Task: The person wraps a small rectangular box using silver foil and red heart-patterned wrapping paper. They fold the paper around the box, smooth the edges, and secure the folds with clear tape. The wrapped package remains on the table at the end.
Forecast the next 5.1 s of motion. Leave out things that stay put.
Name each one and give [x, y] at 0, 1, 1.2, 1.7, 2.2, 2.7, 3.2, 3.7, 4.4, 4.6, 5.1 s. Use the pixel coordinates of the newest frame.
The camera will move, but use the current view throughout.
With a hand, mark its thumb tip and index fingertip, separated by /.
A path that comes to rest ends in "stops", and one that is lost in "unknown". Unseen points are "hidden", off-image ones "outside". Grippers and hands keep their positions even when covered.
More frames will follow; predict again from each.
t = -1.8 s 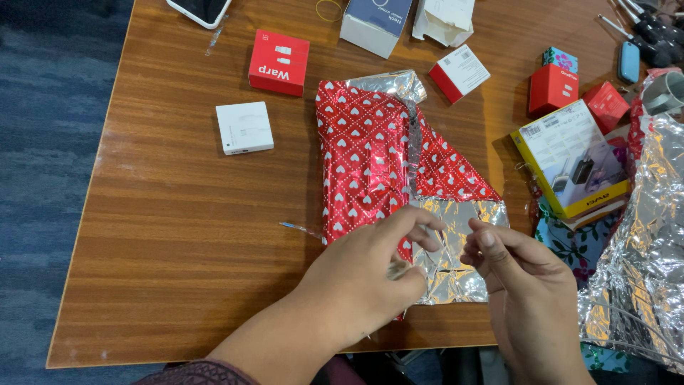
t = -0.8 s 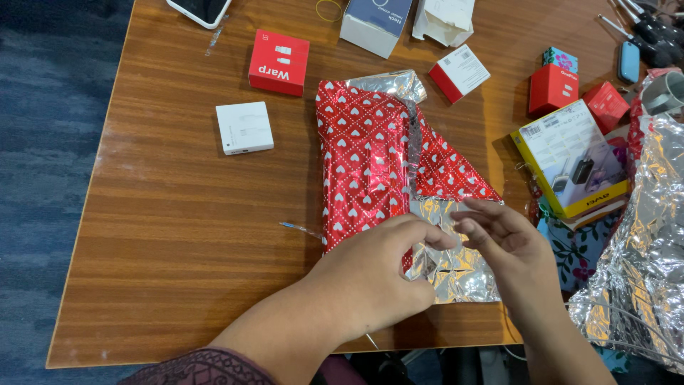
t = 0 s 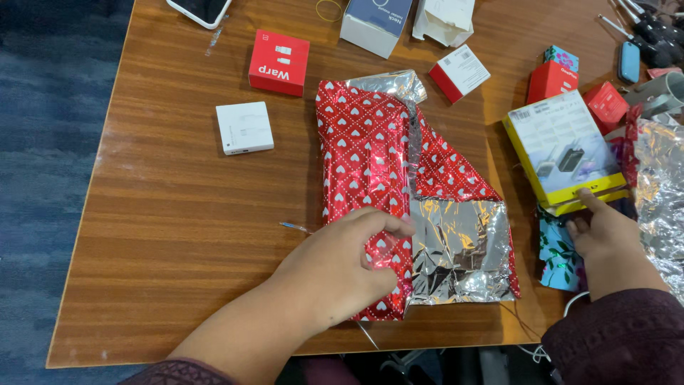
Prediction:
red heart-patterned foil wrapping paper: [406, 198] [406, 198] [406, 198] [404, 203] [388, 212] [389, 213] [388, 212] [388, 212] [377, 191] stops
yellow and white Awei box: [564, 152] [458, 100] [426, 117] [411, 118] stops
left hand: [402, 268]/[421, 219] [375, 266]/[390, 221] [374, 267]/[391, 220] [387, 263]/[400, 224] [336, 261]/[345, 227] [336, 262]/[345, 229] [339, 268]/[348, 228] [339, 267]/[349, 224] [381, 258]/[405, 200] [393, 259]/[412, 202] [410, 278]/[420, 212]
right hand: [585, 191]/[591, 190] [482, 149]/[482, 137] [478, 142]/[442, 148] [441, 238]/[483, 203] [406, 265]/[441, 238] [456, 198]/[450, 180] [461, 199]/[449, 192] [455, 223]/[445, 213] [435, 229]/[425, 225] [419, 233]/[404, 230] [413, 241]/[398, 232]

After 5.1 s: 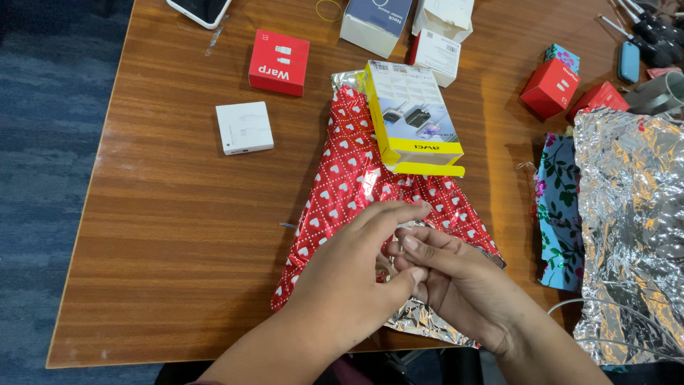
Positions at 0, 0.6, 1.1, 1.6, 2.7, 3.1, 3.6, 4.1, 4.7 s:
roll of clear tape: hidden [376, 274] [377, 277] [375, 275] [375, 274] [373, 270] [373, 272] [372, 272] [361, 270]
left hand: [412, 278]/[421, 212] [408, 279]/[415, 207] [403, 283]/[410, 211] [398, 279]/[413, 212] [397, 278]/[413, 201] [397, 278]/[408, 202] [400, 281]/[411, 202] [401, 278]/[410, 201] [391, 279]/[401, 213]
right hand: [414, 240]/[399, 231] [404, 254]/[386, 237] [399, 262]/[385, 244] [395, 258]/[381, 244] [393, 257]/[378, 242] [395, 256]/[382, 243] [398, 259]/[383, 242] [396, 256]/[380, 247] [421, 239]/[423, 225]

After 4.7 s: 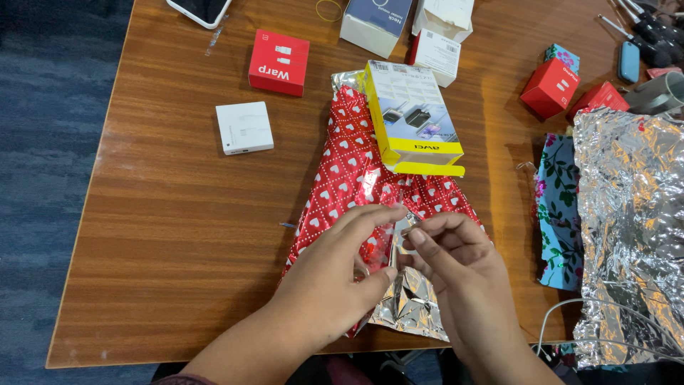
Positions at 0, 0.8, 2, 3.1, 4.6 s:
roll of clear tape: [361, 269] [374, 267] [382, 270] [354, 286] [522, 212]
left hand: [391, 279]/[402, 213] [393, 277]/[412, 209] [392, 273]/[415, 219] [376, 242]/[359, 155] [313, 234]/[302, 182]
right hand: [422, 239]/[423, 225] [405, 257]/[402, 246] [397, 255]/[403, 251] [403, 259]/[388, 251] [498, 231]/[500, 220]

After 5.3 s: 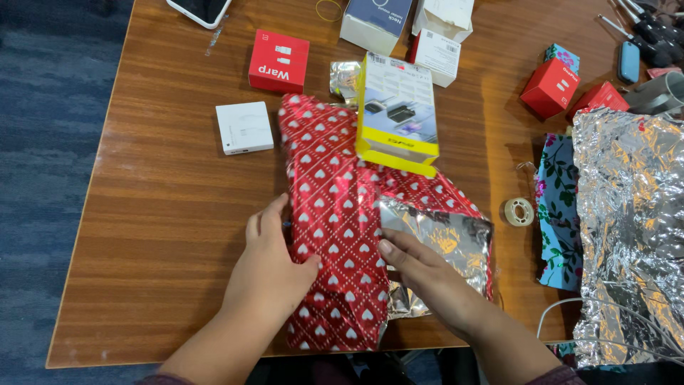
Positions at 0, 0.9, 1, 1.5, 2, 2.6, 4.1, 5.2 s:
red heart-patterned foil wrapping paper: [366, 219] [352, 227] [351, 227] [352, 214] [361, 206] [382, 186] [448, 211] [368, 149]
blue and white neck holder mount box: hidden hidden hidden hidden hidden [370, 187] [423, 171] [360, 203]
yellow and white Awei box: [398, 112] [422, 95] [441, 90] [515, 118] stops
left hand: [319, 256]/[279, 194] [309, 262]/[251, 204] [311, 258]/[251, 202] [323, 249]/[257, 197] [334, 245]/[263, 194] [334, 210]/[300, 134] [351, 200]/[338, 179] [302, 221]/[303, 203]
right hand: [390, 247]/[378, 236] [417, 190]/[436, 169] [432, 182]/[458, 160] [402, 198]/[414, 190] [359, 237]/[368, 226] [390, 245]/[404, 210] [366, 301]/[358, 253] [389, 284]/[397, 228]

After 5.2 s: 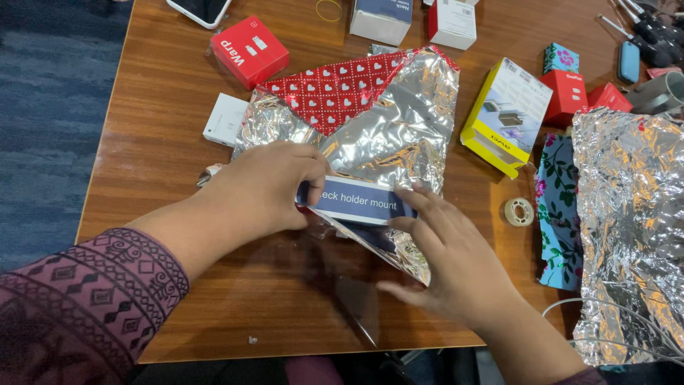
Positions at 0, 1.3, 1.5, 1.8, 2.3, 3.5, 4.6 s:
red heart-patterned foil wrapping paper: [363, 144] [359, 145] [359, 145] [359, 145] [349, 138] [342, 140] [346, 146]
blue and white neck holder mount box: [358, 200] [351, 190] [348, 187] [351, 186] [357, 190] stops
left hand: [300, 218]/[301, 201] [316, 192]/[314, 177] [318, 194]/[316, 175] [326, 164]/[326, 140] [353, 207]/[373, 158] [356, 221]/[379, 142] [347, 212]/[335, 189]
right hand: [388, 280]/[395, 224] [397, 248]/[377, 224] [382, 238]/[374, 210] [384, 235]/[377, 204] [389, 219]/[400, 190] [384, 190]/[382, 192] [385, 186]/[381, 189]

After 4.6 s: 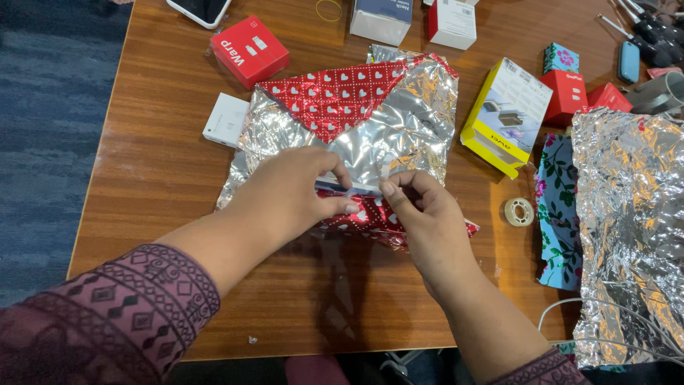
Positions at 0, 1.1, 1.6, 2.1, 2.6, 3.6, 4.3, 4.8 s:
red heart-patterned foil wrapping paper: [347, 144] [348, 145] [347, 144] [353, 149] [353, 149] [350, 170] [351, 170] [362, 174]
blue and white neck holder mount box: [359, 189] [334, 185] [365, 189] [353, 187] [349, 188] [344, 229] [351, 226] [354, 214]
left hand: [348, 211]/[337, 188] [356, 194]/[344, 192] [355, 197]/[344, 189] [329, 197]/[328, 189] [335, 200]/[322, 184] [302, 282]/[325, 236] [306, 274]/[328, 222] [251, 201]/[267, 190]
right hand: [387, 185]/[382, 188] [365, 200]/[372, 195] [365, 198]/[383, 171] [371, 200]/[375, 191] [369, 199]/[375, 190] [363, 244]/[366, 243] [385, 224]/[391, 212] [407, 269]/[408, 197]

